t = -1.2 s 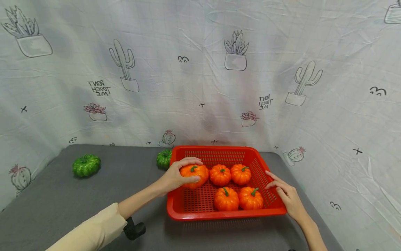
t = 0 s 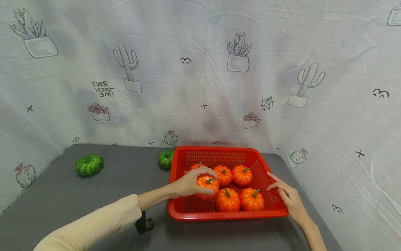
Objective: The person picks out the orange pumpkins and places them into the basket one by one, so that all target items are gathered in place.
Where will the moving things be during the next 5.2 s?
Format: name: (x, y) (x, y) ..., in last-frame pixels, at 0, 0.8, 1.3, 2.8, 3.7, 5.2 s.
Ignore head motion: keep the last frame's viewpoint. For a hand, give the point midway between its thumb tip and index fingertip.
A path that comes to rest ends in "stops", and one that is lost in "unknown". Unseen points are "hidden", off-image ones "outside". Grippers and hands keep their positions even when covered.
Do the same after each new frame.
orange pumpkin: (207, 187) (207, 192) (206, 192) (202, 197) stops
left hand: (214, 188) (215, 194) (213, 195) (207, 203) (206, 208) (206, 203)

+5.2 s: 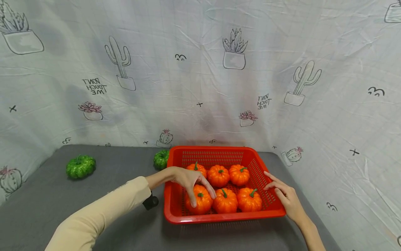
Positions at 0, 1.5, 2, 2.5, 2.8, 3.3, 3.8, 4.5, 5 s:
left hand: (203, 204) (199, 210) (198, 211) stops

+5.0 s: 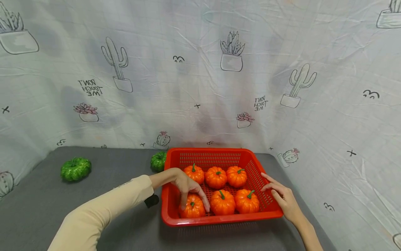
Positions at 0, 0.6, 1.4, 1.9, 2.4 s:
left hand: (193, 213) (193, 212) (193, 206) (193, 206) (194, 201)

